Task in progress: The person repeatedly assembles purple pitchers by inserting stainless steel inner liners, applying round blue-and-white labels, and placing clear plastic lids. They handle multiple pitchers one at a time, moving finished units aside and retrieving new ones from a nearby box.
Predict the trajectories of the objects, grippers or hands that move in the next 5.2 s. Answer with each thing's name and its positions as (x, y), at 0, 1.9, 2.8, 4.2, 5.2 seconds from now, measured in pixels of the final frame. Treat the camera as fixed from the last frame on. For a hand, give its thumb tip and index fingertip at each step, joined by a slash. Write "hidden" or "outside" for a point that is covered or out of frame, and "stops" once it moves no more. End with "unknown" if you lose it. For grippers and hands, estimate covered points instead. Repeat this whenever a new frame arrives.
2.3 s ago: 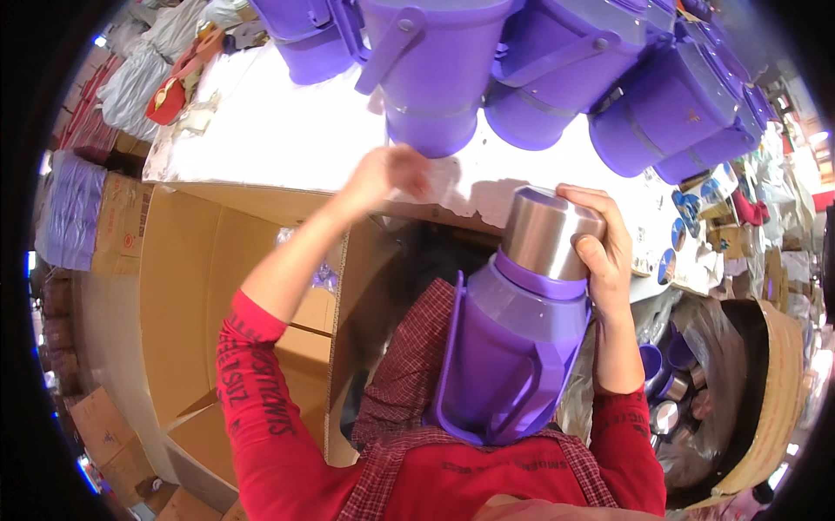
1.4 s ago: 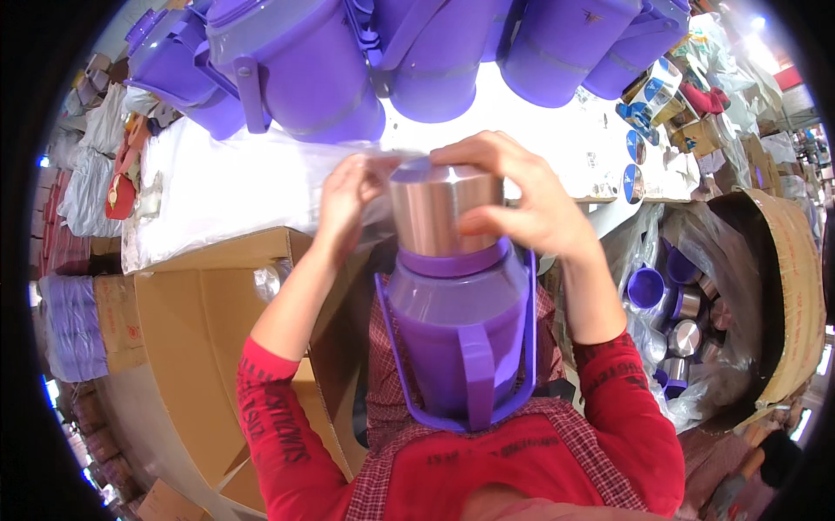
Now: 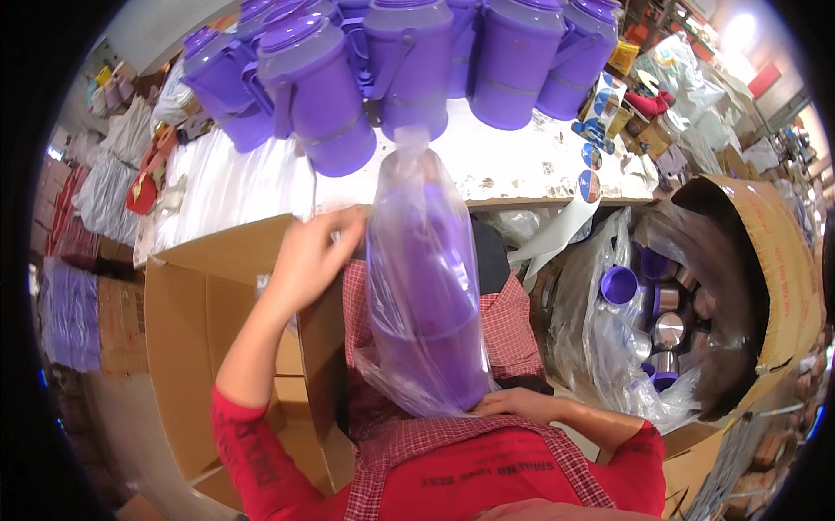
purple thermos with steel cap: (424, 287) (301, 310) hidden hidden hidden
purple thermos: (316, 94) hidden (394, 293) (417, 285) (414, 285)
clear plastic bag: (421, 274) (299, 308) hidden hidden hidden
oval blue label: hidden hidden (577, 191) (435, 358) (425, 354)
left hand: (374, 264)/(374, 239) (270, 285)/(268, 277) (366, 178)/(364, 185) (418, 371)/(402, 324) (374, 173)/(356, 155)

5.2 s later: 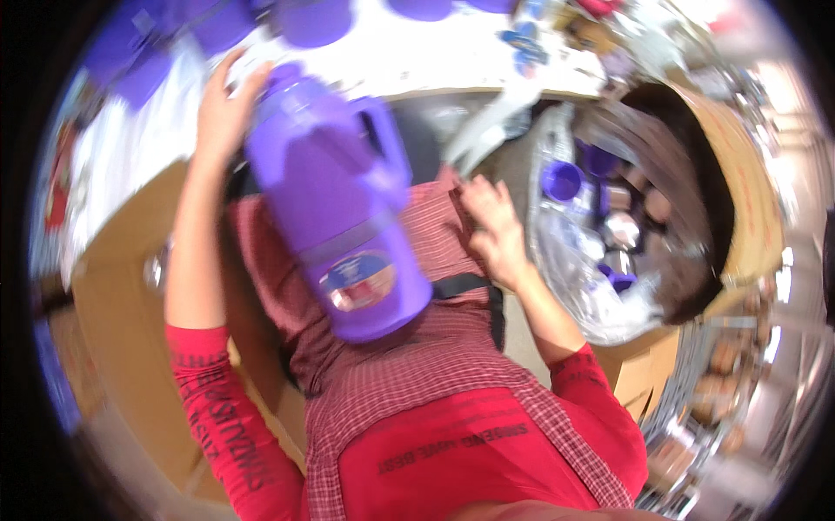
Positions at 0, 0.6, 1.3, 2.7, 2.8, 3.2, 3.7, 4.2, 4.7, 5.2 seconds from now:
purple thermos: (333, 202) (363, 192) (356, 204) (361, 210) (360, 210) (354, 198) (345, 204) stops
stainless steel cup cap: hidden (412, 31) (297, 68) (293, 81) (291, 77) (288, 67) (305, 66) stops
clear plastic bag: hidden hidden hidden hidden (145, 125) (174, 141) (253, 43) (271, 64) (304, 75) (323, 135)
left hand: (268, 81)/(248, 69) (278, 33)/(318, 31) (275, 88)/(271, 48) (247, 92)/(263, 59) (215, 69)/(228, 68) (177, 99)/(182, 103) (292, 75)/(299, 75) (202, 111)/(221, 111) (222, 110)/(233, 122) (300, 268)/(288, 265)
right hand: (473, 243)/(467, 196) (448, 61)/(464, 9) (343, 35)/(313, 27) (303, 62)/(302, 35) (306, 65)/(308, 36) (299, 35)/(277, 37) (319, 68)/(314, 73) (419, 50)/(415, 52) (412, 111)/(411, 125) (444, 236)/(444, 233)

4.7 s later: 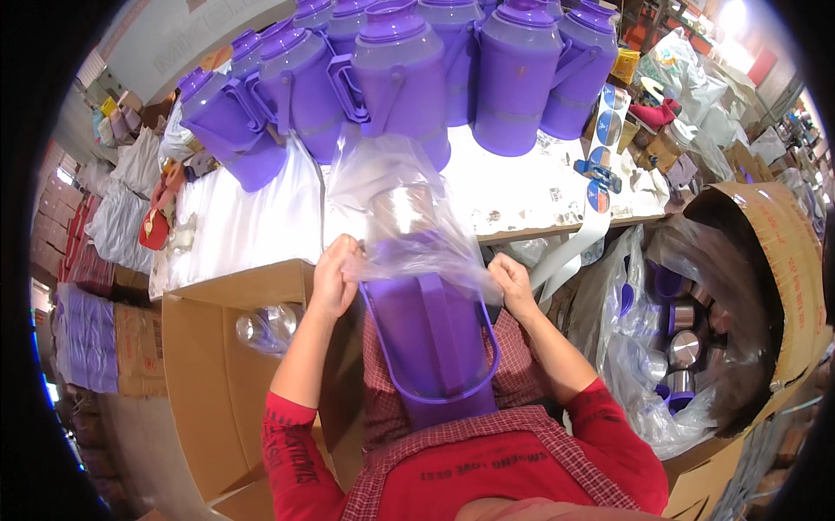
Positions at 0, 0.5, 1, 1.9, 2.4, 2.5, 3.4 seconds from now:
purple thermos: (431, 319) (431, 319) (444, 339) (439, 340) (355, 329) (262, 322) (363, 403)
clear plastic bag: (407, 221) (423, 283) (413, 289) (430, 304) (343, 325) (273, 313) (358, 403)
left hand: (337, 234)/(346, 246) (391, 375)/(381, 370) (437, 394)/(448, 389) (400, 379)/(411, 357) (247, 369)/(241, 349) (240, 439)/(224, 428) (337, 360)/(340, 357)
right hand: (497, 252)/(496, 263) (510, 372)/(510, 371) (483, 282)/(483, 263) (512, 406)/(509, 401) (538, 294)/(530, 293) (495, 254)/(487, 252) (588, 27)/(599, 15)

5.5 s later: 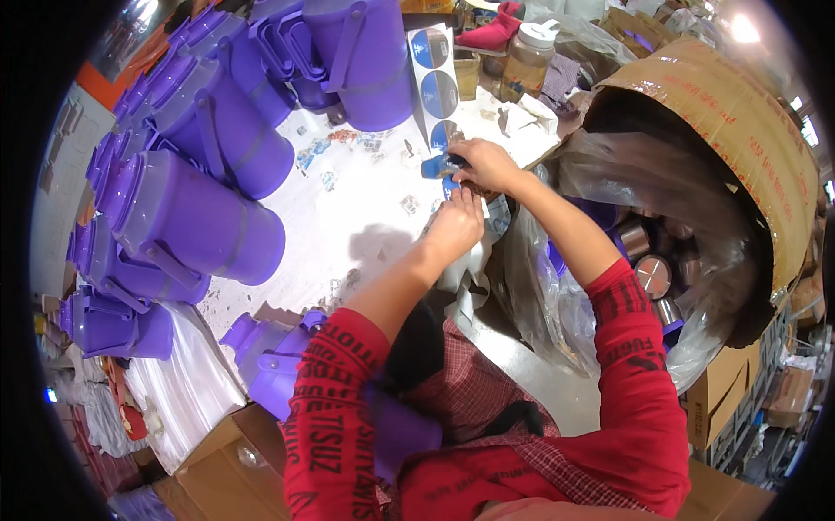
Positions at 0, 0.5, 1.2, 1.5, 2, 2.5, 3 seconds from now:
oval blue label: hidden (487, 337) (500, 298) (505, 311) (496, 500) (382, 450) (380, 450)
strip of oval labels: (450, 182) (464, 255) (492, 292) (492, 299) (429, 328) stops
small blue metal tool: (446, 165) (440, 123) stops
left hand: (465, 221)/(466, 202) (500, 416)/(506, 398) (495, 358)/(496, 341) (510, 346)/(504, 339) (432, 457)/(424, 432) (369, 464)/(322, 447) (366, 462)/(321, 446)
right hand: (457, 172)/(451, 148) (443, 131)/(435, 110) (514, 326)/(516, 304) (527, 343)/(532, 334) (510, 500)/(517, 488) (397, 432)/(404, 432) (391, 430)/(398, 429)

